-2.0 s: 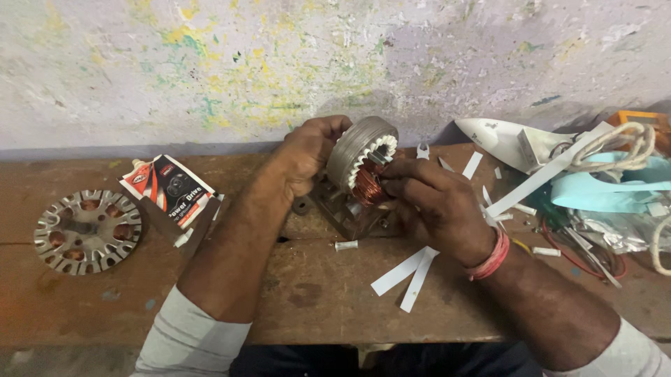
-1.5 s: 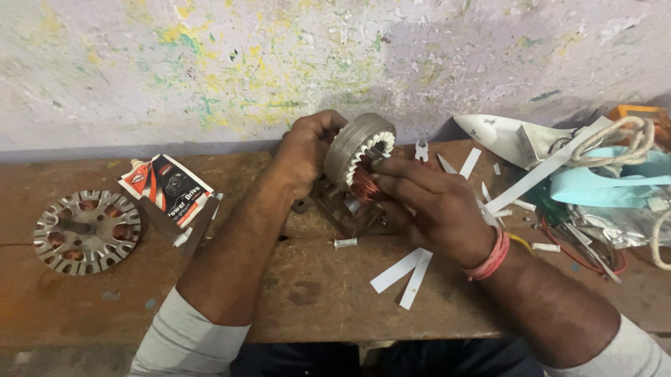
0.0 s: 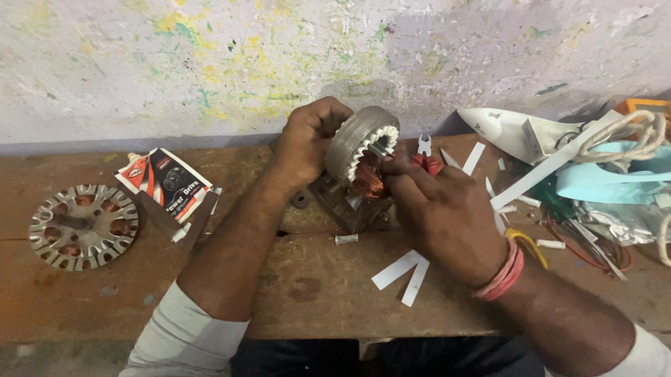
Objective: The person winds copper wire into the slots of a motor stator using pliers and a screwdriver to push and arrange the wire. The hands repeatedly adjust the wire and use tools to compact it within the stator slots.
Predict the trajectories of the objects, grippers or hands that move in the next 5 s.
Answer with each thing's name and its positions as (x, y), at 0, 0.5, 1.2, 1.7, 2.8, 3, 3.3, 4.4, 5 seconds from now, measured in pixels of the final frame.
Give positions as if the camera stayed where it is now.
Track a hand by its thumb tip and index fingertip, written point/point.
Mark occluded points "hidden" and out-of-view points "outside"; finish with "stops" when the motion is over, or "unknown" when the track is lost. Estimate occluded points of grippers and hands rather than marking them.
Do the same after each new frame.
left hand: (354, 140)/(355, 126) (358, 148)/(361, 129) (356, 148)/(369, 129) (352, 145)/(372, 131) (358, 144)/(369, 133) (361, 148)/(370, 132) (361, 147)/(370, 131) (357, 150)/(364, 132) (359, 142)/(361, 130)
right hand: (405, 200)/(392, 180) (400, 205)/(385, 185) (380, 208)/(387, 137) (390, 208)/(405, 141) (364, 245)/(378, 159) (418, 194)/(407, 162) (396, 197)/(379, 183) (394, 208)/(381, 188) (396, 211)/(386, 190)

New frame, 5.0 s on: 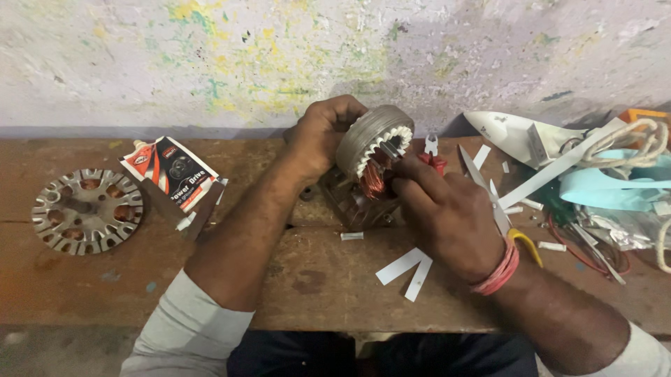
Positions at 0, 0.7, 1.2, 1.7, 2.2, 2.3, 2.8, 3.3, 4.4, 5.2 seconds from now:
left hand: (369, 137)/(372, 125) (368, 138)/(375, 124) (369, 131)/(381, 122) (363, 134)/(362, 124) (363, 119)/(373, 128) (363, 120)/(372, 125) (360, 115)/(366, 120) (357, 113)/(363, 117) (356, 135)/(362, 134) (357, 134)/(365, 132)
right hand: (407, 206)/(398, 184) (409, 197)/(396, 179) (404, 201)/(398, 183) (406, 204)/(397, 180) (409, 205)/(404, 186) (411, 189)/(408, 182) (400, 204)/(403, 182) (414, 199)/(410, 191) (397, 210)/(402, 179) (381, 226)/(379, 157)

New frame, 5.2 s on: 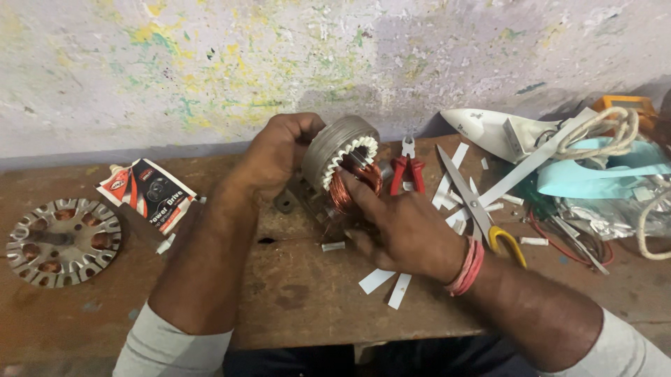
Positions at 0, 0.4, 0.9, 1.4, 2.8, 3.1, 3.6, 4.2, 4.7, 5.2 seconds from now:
left hand: (325, 146)/(332, 144) (332, 151)/(332, 148) (325, 134)/(340, 122) (324, 150)/(332, 137) (325, 145)/(329, 132) (318, 144)/(329, 129) (327, 140)/(333, 125) (331, 137)/(327, 131) (328, 149)/(326, 137) (342, 154)/(349, 118)
right hand: (354, 236)/(345, 168) (341, 258)/(343, 178) (354, 251)/(355, 190) (372, 216)/(371, 176) (370, 217)/(361, 191) (365, 219)/(360, 188) (357, 237)/(347, 172) (361, 221)/(350, 165) (361, 217)/(360, 183) (366, 216)/(356, 182)

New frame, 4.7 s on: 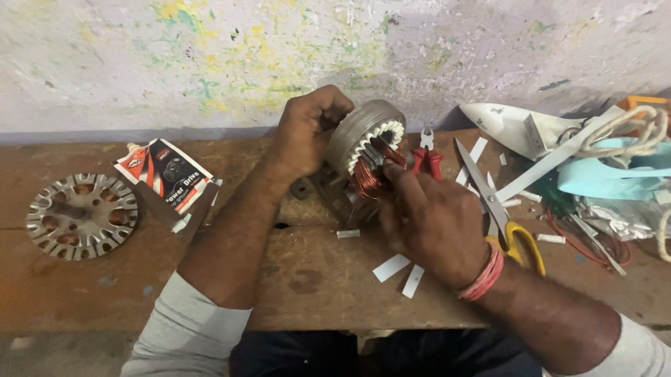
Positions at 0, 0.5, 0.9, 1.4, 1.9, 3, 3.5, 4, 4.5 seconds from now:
left hand: (352, 133)/(352, 120) (368, 138)/(377, 101) (359, 112)/(381, 117) (352, 116)/(375, 112) (359, 125)/(373, 115) (369, 130)/(376, 111) (373, 136)/(389, 119) (362, 129)/(374, 112) (353, 117)/(364, 110)
right hand: (387, 201)/(389, 166) (392, 200)/(385, 165) (392, 197)/(382, 165) (386, 194)/(386, 163) (385, 211)/(370, 150) (387, 196)/(390, 169) (389, 204)/(386, 168) (391, 202)/(386, 167) (380, 204)/(372, 146)

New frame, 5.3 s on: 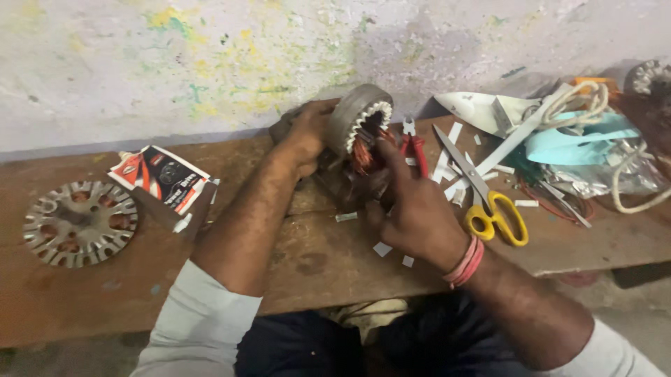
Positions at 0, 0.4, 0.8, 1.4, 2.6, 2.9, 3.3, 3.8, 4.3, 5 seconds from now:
left hand: (341, 114)/(344, 103) (357, 128)/(369, 109) (361, 131)/(369, 107) (362, 131)/(369, 108) (351, 118)/(366, 110) (332, 132)/(351, 97) (340, 118)/(349, 104) (335, 120)/(338, 108) (343, 114)/(357, 104) (345, 113)/(353, 105)
right hand: (374, 206)/(385, 140) (387, 199)/(386, 143) (400, 163)/(384, 143) (399, 173)/(373, 142) (408, 167)/(380, 144) (409, 152)/(385, 141) (394, 159)/(384, 143) (378, 202)/(368, 137) (365, 223)/(352, 138) (374, 220)/(369, 144)

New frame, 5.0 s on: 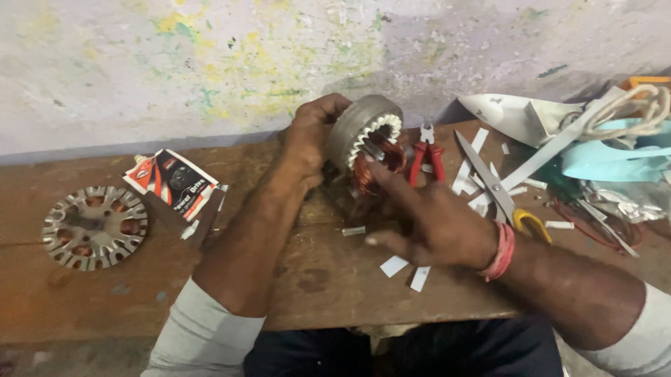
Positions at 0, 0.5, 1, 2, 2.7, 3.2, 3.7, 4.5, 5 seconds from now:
left hand: (352, 121)/(360, 113) (352, 125)/(358, 116) (364, 127)/(364, 114) (360, 127)/(360, 112) (365, 136)/(369, 118) (355, 125)/(370, 110) (356, 118)/(379, 103) (354, 119)/(365, 115) (357, 127)/(364, 119)
right hand: (375, 243)/(371, 162) (385, 199)/(381, 154) (391, 196)/(373, 143) (384, 204)/(386, 154) (386, 195)/(386, 159) (388, 197)/(386, 162) (388, 191)/(384, 159) (380, 199)/(376, 141) (384, 205)/(387, 149)

